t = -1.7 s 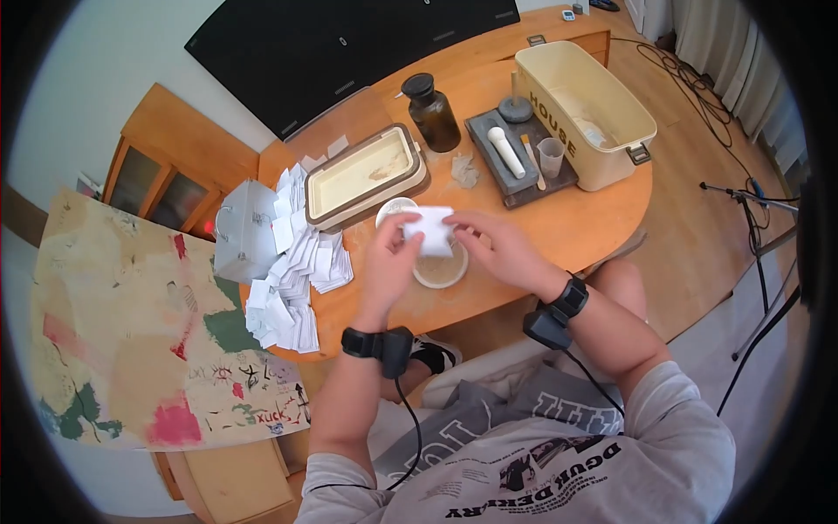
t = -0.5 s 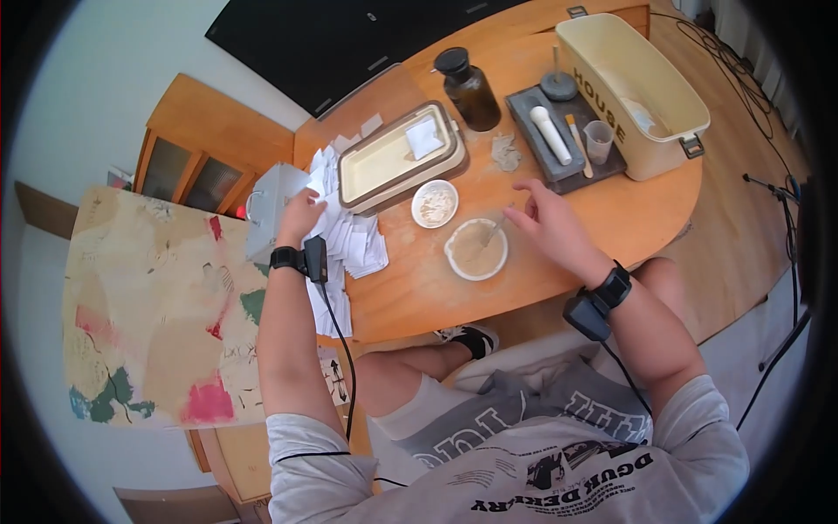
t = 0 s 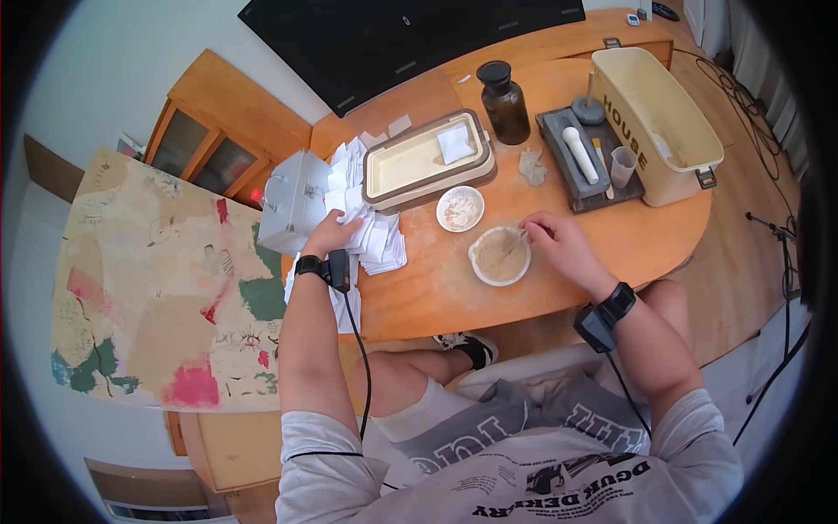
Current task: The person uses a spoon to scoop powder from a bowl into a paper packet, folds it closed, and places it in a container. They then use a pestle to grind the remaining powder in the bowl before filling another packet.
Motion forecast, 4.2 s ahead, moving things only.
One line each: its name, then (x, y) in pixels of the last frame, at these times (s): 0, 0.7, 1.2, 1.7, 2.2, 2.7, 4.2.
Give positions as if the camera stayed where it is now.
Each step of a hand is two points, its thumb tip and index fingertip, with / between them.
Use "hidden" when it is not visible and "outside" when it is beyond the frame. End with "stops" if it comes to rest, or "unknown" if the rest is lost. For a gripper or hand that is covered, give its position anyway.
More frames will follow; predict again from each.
white paper packet: hidden hidden (342, 209) (399, 212) (444, 240) (441, 244) (446, 247)
small metal spoon: (515, 244) (513, 245) (511, 245) (512, 245) (493, 235) (496, 238) (506, 244)
left hand: (362, 223)/(340, 215) (365, 221)/(341, 218) (356, 215)/(335, 206) (410, 229)/(387, 204) (455, 257)/(434, 233) (448, 261)/(429, 232) (451, 266)/(433, 234)
right hand: (529, 226)/(524, 229) (528, 231)/(522, 232) (528, 232)/(522, 233) (529, 234)/(525, 230) (514, 238)/(509, 233) (517, 235)/(511, 234) (529, 238)/(526, 237)

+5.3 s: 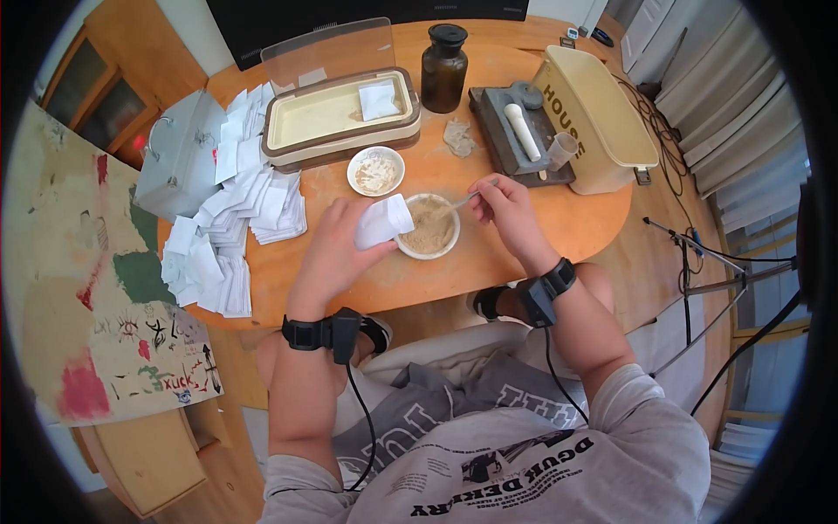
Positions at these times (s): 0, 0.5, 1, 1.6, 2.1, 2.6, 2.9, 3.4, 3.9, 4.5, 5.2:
white paper packet: (385, 221) (404, 218) (378, 206) (386, 216) (398, 223) (380, 212) (384, 217) (395, 222) (375, 209) (384, 218) (377, 211)
small metal spoon: (456, 206) (432, 203) (451, 205) (453, 203) (425, 210) (446, 210) (446, 211) (432, 197) (439, 201) (449, 207) (451, 200)
left hand: (387, 246)/(374, 202) (409, 244)/(391, 200) (389, 230)/(361, 194) (391, 240)/(372, 199) (399, 246)/(386, 205) (388, 235)/(363, 197) (391, 242)/(374, 202) (396, 245)/(383, 210) (390, 232)/(366, 196) (389, 240)/(372, 202) (389, 232)/(366, 197)
right hand: (481, 183)/(470, 192) (459, 188)/(449, 192) (470, 193)/(465, 198) (480, 179)/(470, 188) (455, 198)/(449, 200) (458, 194)/(452, 204) (469, 189)/(459, 197) (466, 173)/(454, 181) (462, 190)/(457, 193) (472, 183)/(464, 193) (473, 190)/(469, 191)

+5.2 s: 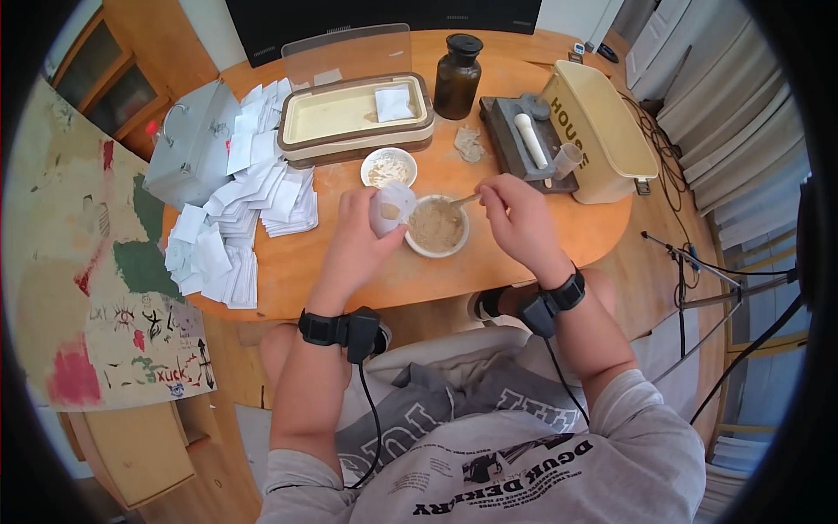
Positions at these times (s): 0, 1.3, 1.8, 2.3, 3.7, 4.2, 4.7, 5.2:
white paper packet: (392, 208) (402, 216) (376, 200) (383, 198) (431, 243) (431, 231) (365, 117) (362, 109)
small metal spoon: (465, 199) (453, 198) (458, 216) (472, 208) (494, 205) stops
left hand: (402, 229)/(381, 194) (409, 236)/(391, 200) (407, 218)/(377, 191) (394, 211)/(383, 191) (421, 225)/(434, 228) (427, 231)/(432, 208) (346, 108)/(355, 95) (351, 90)/(355, 90)
right hand: (486, 192)/(482, 192) (482, 197)/(475, 197) (474, 206)/(470, 209) (489, 191)/(492, 184) (453, 223)/(444, 210) (457, 225)/(445, 211) (507, 198)/(498, 187) (521, 187)/(516, 180)

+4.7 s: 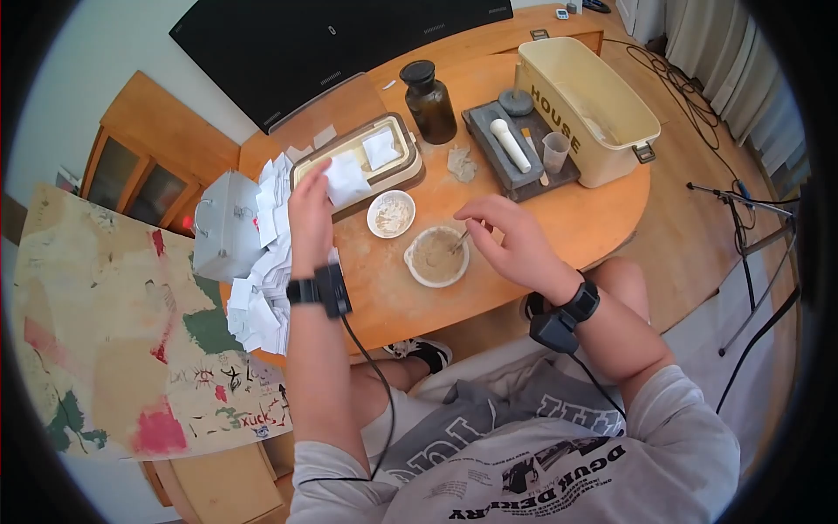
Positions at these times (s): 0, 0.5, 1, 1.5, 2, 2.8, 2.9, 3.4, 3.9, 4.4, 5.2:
white paper packet: (344, 179) (356, 162) stops
white paper packet: hidden hidden hidden hidden (357, 238) (373, 251) (376, 252) (395, 261) (406, 258) (382, 251) (403, 256)
small metal spoon: (458, 242) (458, 242) (458, 242) (448, 247) (442, 249) (426, 250) (435, 250) (440, 247) (419, 236) (433, 241) (441, 230)
left hand: (324, 179)/(331, 162) (339, 149)/(345, 145) (285, 238)/(275, 231) (293, 247)/(269, 236) (366, 261)/(342, 231) (381, 274)/(359, 245) (382, 275)/(361, 245) (395, 283)/(380, 250) (405, 278)/(390, 247) (398, 268)/(371, 239) (402, 276)/(385, 245)
right hand: (472, 226)/(461, 217) (488, 208)/(482, 201) (474, 220)/(483, 199) (464, 223)/(460, 224) (455, 242)/(455, 238) (460, 232)/(457, 230) (460, 230)/(461, 231) (470, 217)/(464, 227) (456, 204)/(450, 212) (461, 220)/(461, 220) (475, 199)/(467, 207)

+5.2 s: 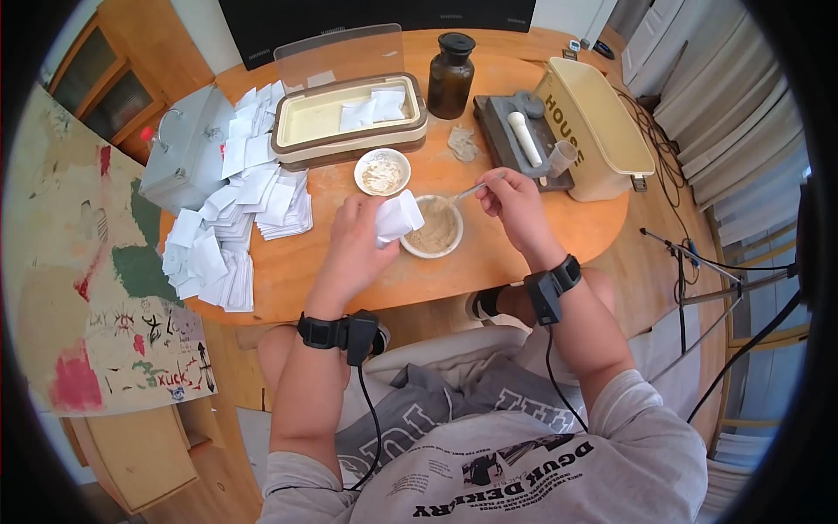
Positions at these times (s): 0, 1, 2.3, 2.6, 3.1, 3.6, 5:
white paper packet: (398, 216) (388, 206) (374, 202) (376, 204) (380, 206) (389, 210) (375, 206)
small metal spoon: (461, 195) (449, 219) (440, 228) (437, 227) (453, 235) (459, 208) (445, 205)
left hand: (391, 238)/(381, 200) (393, 229)/(374, 190) (387, 222)/(359, 187) (387, 225)/(361, 189) (390, 228)/(365, 192) (391, 232)/(374, 194) (383, 230)/(362, 190)
right hand: (487, 177)/(477, 183) (462, 204)/(455, 214) (459, 221)/(458, 220) (452, 228)/(451, 223) (464, 227)/(461, 224) (474, 198)/(470, 201) (466, 195)/(460, 199)

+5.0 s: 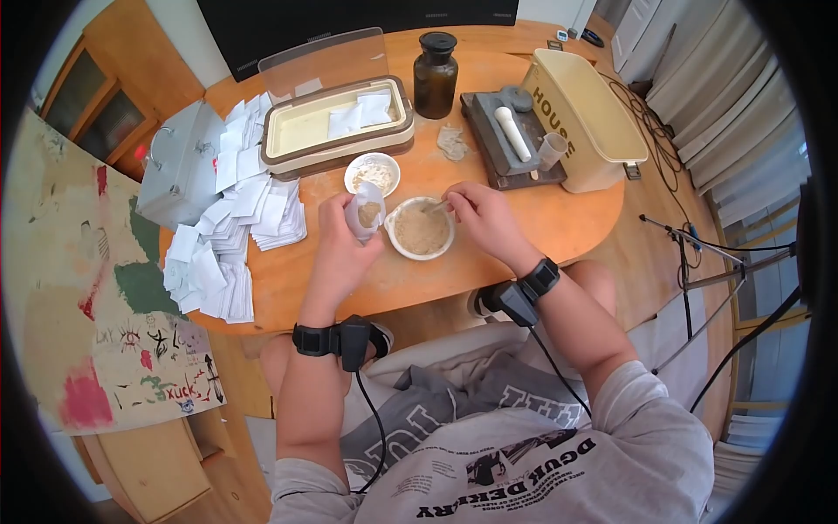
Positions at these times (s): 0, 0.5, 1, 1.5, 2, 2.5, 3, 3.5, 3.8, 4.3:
white paper packet: (365, 211) (386, 221) (393, 221) (368, 203) (389, 217) (374, 213) (381, 212) (394, 220) (394, 218) (366, 205)
small metal spoon: (435, 206) (450, 209) (436, 202) (443, 218) (450, 202) (443, 200) (438, 224) (449, 192) (428, 204) (432, 219)
left hand: (375, 234)/(351, 197) (386, 244)/(372, 205) (393, 243)/(378, 205) (384, 225)/(356, 191) (389, 240)/(374, 202) (384, 231)/(362, 197) (388, 234)/(367, 199) (388, 242)/(377, 205) (392, 238)/(378, 201) (381, 225)/(353, 192)
right hand: (455, 194)/(449, 199) (468, 190)/(459, 198) (461, 194)/(454, 192) (456, 202)/(452, 208) (477, 180)/(467, 188) (468, 196)/(463, 194) (454, 206)/(446, 218) (481, 172)/(470, 179) (456, 199)/(451, 198) (447, 219)/(444, 217)

